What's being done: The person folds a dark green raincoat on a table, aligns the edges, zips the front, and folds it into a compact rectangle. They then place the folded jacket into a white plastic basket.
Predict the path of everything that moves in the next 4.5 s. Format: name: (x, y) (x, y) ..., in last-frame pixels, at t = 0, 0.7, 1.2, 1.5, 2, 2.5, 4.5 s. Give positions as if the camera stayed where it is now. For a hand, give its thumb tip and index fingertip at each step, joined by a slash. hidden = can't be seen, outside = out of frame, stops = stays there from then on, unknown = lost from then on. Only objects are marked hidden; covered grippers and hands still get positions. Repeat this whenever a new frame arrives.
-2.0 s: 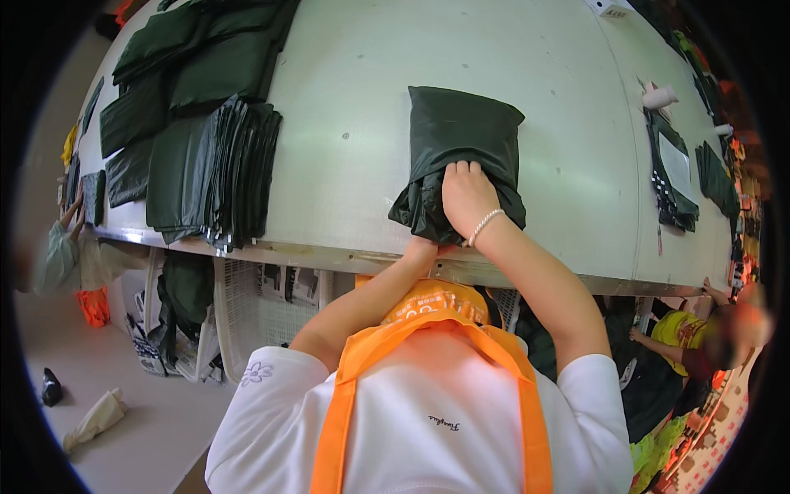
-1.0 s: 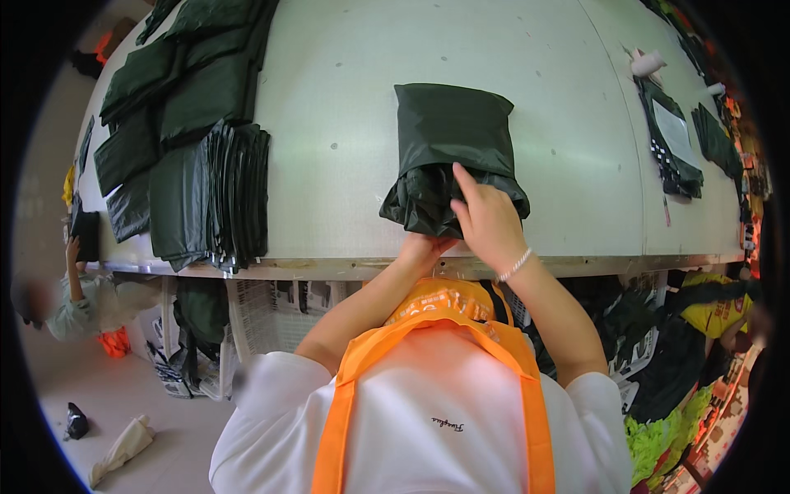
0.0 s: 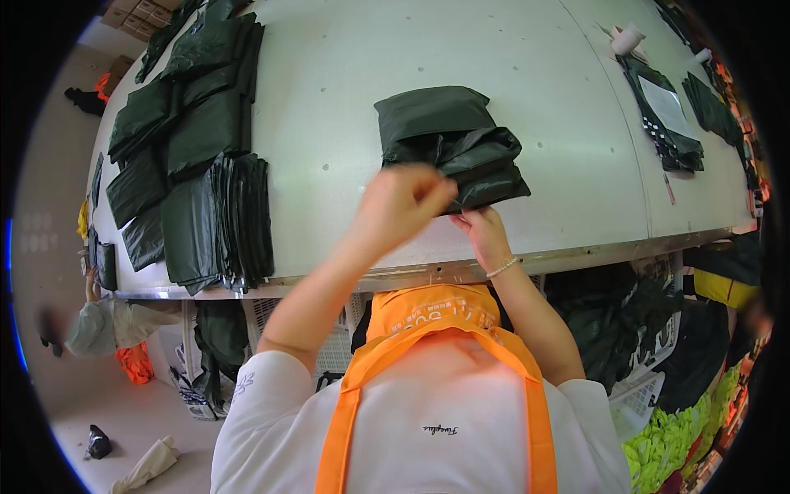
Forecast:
dark green raincoat pack with HIMALAYA label: (447, 148) (456, 140) (473, 143) (474, 142) (465, 149) (469, 152) (453, 211)
left hand: (454, 193)/(439, 189) (471, 169)/(512, 147) (476, 163)/(502, 118) (490, 166)/(514, 137) (495, 198)/(511, 182) (508, 192)/(525, 180) (508, 206)/(496, 170)
right hand: (464, 206)/(457, 198) (476, 193)/(462, 197) (510, 192)/(513, 184) (493, 191)/(499, 187) (528, 208)/(527, 204) (465, 228)/(462, 227) (531, 228)/(535, 220)

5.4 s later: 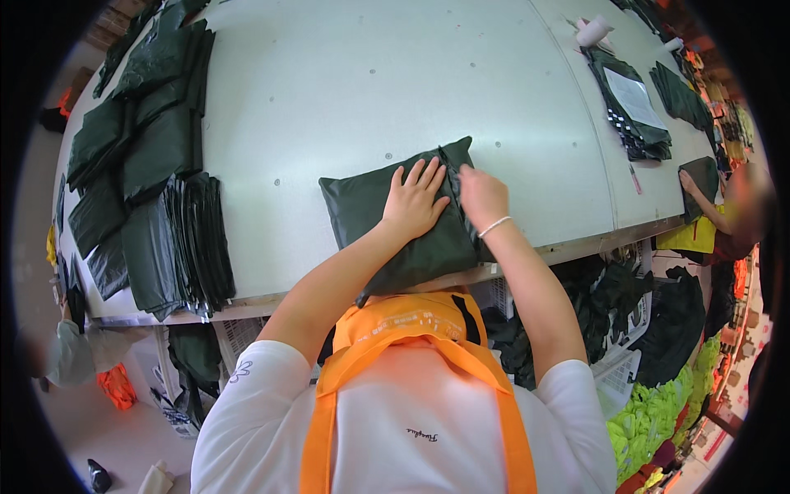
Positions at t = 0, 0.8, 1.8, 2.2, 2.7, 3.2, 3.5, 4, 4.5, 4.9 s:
dark green raincoat pack with HIMALAYA label: (401, 220) (421, 235) (407, 224) (406, 229) (413, 229) (415, 229) (413, 231) (421, 236) (400, 219) (441, 211)
left hand: (444, 199)/(442, 168) (439, 161)/(429, 156) (452, 194)/(439, 157) (435, 191)/(440, 158) (432, 150)/(429, 152) (431, 151)/(427, 153) (433, 149)/(428, 153) (436, 152)/(430, 155) (436, 142)/(430, 145) (462, 228)/(441, 202)
right hand: (464, 181)/(465, 180) (446, 152)/(445, 148) (459, 187)/(460, 189) (449, 183)/(449, 184) (445, 151)/(443, 150) (451, 154)/(450, 150) (444, 149)/(443, 148) (458, 175)/(458, 175) (480, 276)/(477, 268) (529, 213)/(505, 217)

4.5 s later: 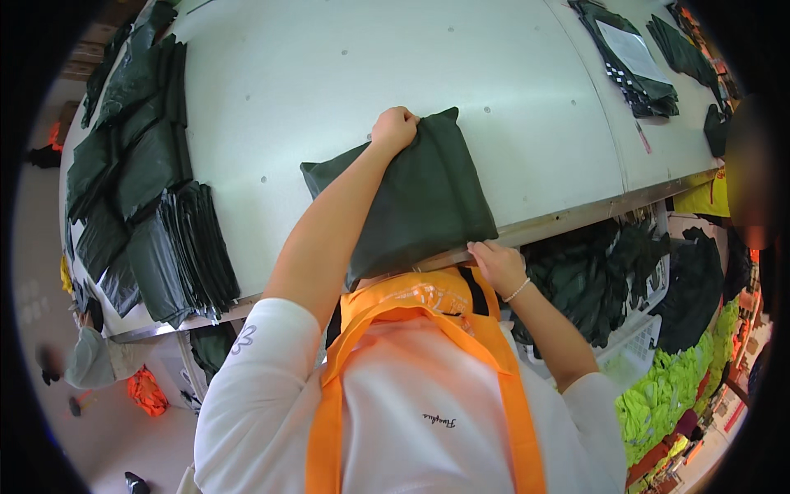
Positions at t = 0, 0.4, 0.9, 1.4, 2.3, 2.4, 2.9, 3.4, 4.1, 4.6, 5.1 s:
dark green raincoat pack with HIMALAYA label: (402, 198) (443, 186) (394, 234) (287, 311) (287, 311) (287, 311) (287, 311) (282, 311) (258, 382) (248, 390) (239, 398)
left hand: (419, 118)/(414, 122) (448, 209)/(423, 184) (368, 334)/(331, 344) (304, 394)/(309, 396) (454, 319)/(441, 310) (429, 331)/(419, 326) (334, 347)/(340, 345) (302, 315)/(310, 320) (300, 401)/(308, 390) (295, 412)/(302, 398) (283, 407)/(288, 398)
right hand: (479, 254)/(475, 246) (527, 183)/(502, 190) (420, 238)/(413, 217) (296, 326)/(288, 305) (492, 299)/(487, 294) (450, 294)/(443, 288) (271, 270)/(256, 243) (264, 284)/(252, 251) (278, 252)/(270, 222) (271, 266)/(256, 239) (269, 265)/(253, 243)

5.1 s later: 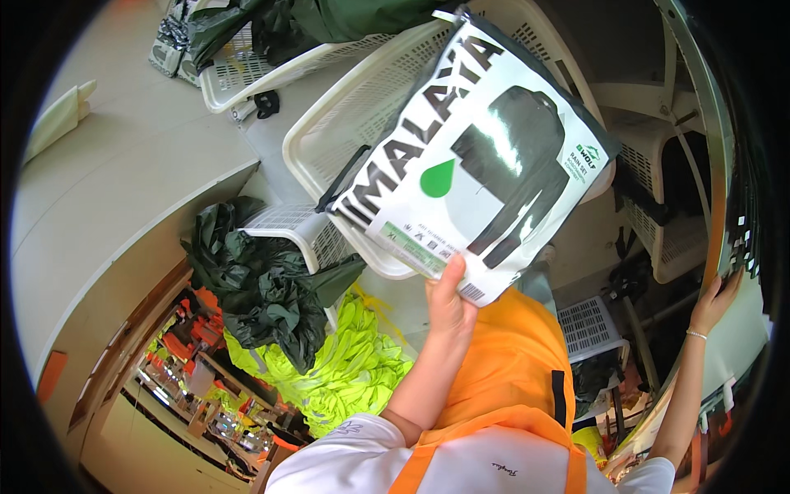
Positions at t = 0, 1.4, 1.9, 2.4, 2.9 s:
dark green raincoat pack with HIMALAYA label: (475, 167) (517, 217) (443, 255) (469, 220) hidden
left hand: (455, 261)/(449, 236) (431, 301)/(446, 269) (411, 298)/(413, 290) (426, 265)/(426, 259) (406, 161)/(390, 166)

